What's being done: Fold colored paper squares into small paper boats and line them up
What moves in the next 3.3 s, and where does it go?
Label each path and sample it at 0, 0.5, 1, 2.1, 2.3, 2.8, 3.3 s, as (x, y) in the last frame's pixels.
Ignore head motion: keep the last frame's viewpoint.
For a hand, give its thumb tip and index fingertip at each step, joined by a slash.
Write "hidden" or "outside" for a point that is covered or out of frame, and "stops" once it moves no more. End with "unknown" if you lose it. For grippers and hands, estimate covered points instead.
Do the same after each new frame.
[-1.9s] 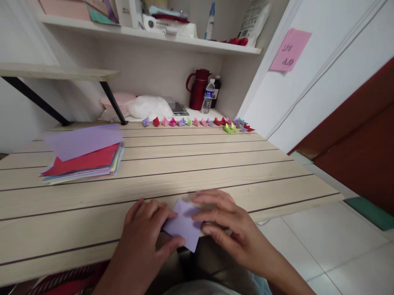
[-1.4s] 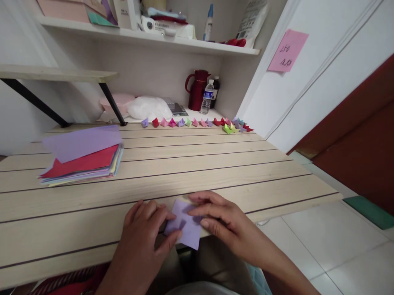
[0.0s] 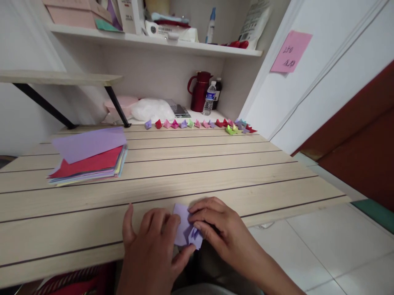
left hand: (180, 240)/(179, 226) (181, 230)/(177, 224) (181, 232)/(180, 226) (183, 249)/(185, 231) (176, 243)/(185, 230) (184, 241)/(183, 230) (176, 234)/(179, 230)
right hand: (196, 224)/(187, 227) (202, 249)/(188, 221) (204, 238)/(186, 224) (205, 241)/(186, 223) (205, 239)/(186, 223) (198, 238)/(188, 225) (193, 220)/(191, 224)

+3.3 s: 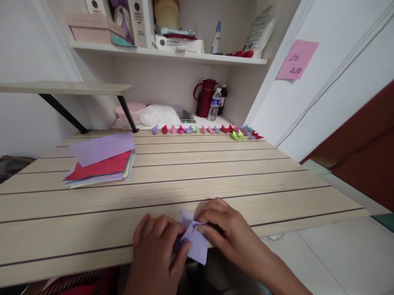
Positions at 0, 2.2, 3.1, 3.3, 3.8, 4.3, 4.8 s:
left hand: (182, 239)/(186, 236) (175, 226)/(173, 224) (164, 261)/(169, 233) (171, 252)/(169, 230) (179, 252)/(192, 228) (173, 259)/(193, 227) (174, 259)/(195, 228)
right hand: (199, 226)/(197, 231) (196, 220)/(203, 222) (195, 217)/(201, 220) (195, 217)/(201, 219) (195, 215)/(201, 218) (220, 213)/(208, 206) (215, 258)/(210, 226)

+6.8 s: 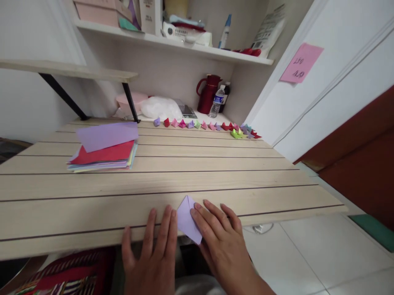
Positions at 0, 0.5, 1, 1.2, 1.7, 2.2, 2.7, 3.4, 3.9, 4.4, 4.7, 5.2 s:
folded lavender paper: (189, 220) (226, 215) (226, 215) (211, 226) (196, 218) (199, 222) (195, 216) (196, 213) (194, 210) stops
right hand: (200, 234)/(190, 214) (222, 221)/(215, 215) (228, 225)/(211, 217) (254, 233)/(244, 210) (213, 237)/(200, 220) (212, 230)/(202, 218) (208, 217)/(206, 219) (208, 216)/(206, 216) (205, 215)/(206, 214) (199, 206)/(204, 209) (197, 206)/(204, 211) (198, 205)/(206, 215)

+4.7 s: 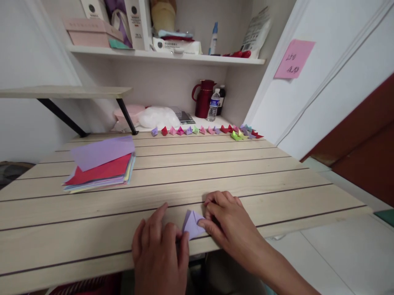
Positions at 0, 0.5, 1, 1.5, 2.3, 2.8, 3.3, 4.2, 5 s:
folded lavender paper: (193, 225) (194, 227) (201, 233) (197, 226) (194, 229) (198, 225) (197, 226) (196, 227) (190, 227)
left hand: (182, 234)/(179, 239) (182, 235)/(181, 239) (183, 234)/(182, 236) (184, 235)/(181, 236) (178, 235)/(177, 228) (185, 258)/(202, 230) unknown
right hand: (200, 220)/(207, 225) (201, 219)/(210, 230) (214, 268)/(205, 231) (208, 225)/(212, 230) (203, 222)/(212, 228) (203, 223)/(211, 227) (239, 225)/(224, 204) (216, 263)/(209, 233) (199, 259)/(188, 232)

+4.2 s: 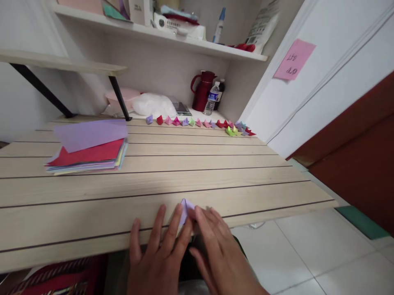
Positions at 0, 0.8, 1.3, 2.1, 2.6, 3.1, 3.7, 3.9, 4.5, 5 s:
folded lavender paper: (186, 212) (181, 212) (181, 210) (188, 234) (219, 183) (205, 139) (191, 140) stops
left hand: (168, 249)/(194, 221) (139, 266)/(155, 239) (147, 254)/(173, 218) (141, 265)/(165, 230) (202, 197)/(185, 170) (205, 132)/(201, 141) (189, 140)/(193, 140) (189, 141)/(192, 140) (189, 137)/(193, 138) (190, 135)/(191, 142)
right hand: (203, 245)/(199, 217) (187, 241)/(178, 217) (185, 240)/(175, 218) (204, 241)/(186, 234) (221, 182)/(215, 179) (206, 133)/(202, 140) (202, 129)/(195, 129) (200, 133)/(192, 130) (202, 130)/(199, 138) (195, 138)/(190, 138)

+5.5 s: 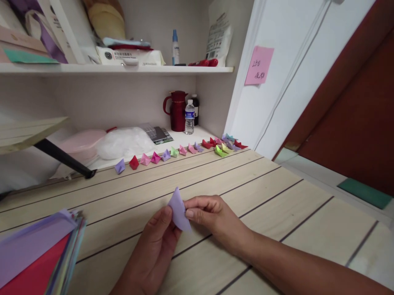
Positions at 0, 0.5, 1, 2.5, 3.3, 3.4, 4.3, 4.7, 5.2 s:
folded lavender paper: (179, 211) (182, 211) (185, 214) outside outside outside outside outside outside
left hand: (173, 206)/(177, 205) (178, 208)/(180, 211) (182, 207)/(185, 209) outside outside outside outside outside outside
right hand: (183, 215)/(177, 211) (183, 213)/(176, 212) (188, 217)/(194, 217) outside outside outside outside outside outside

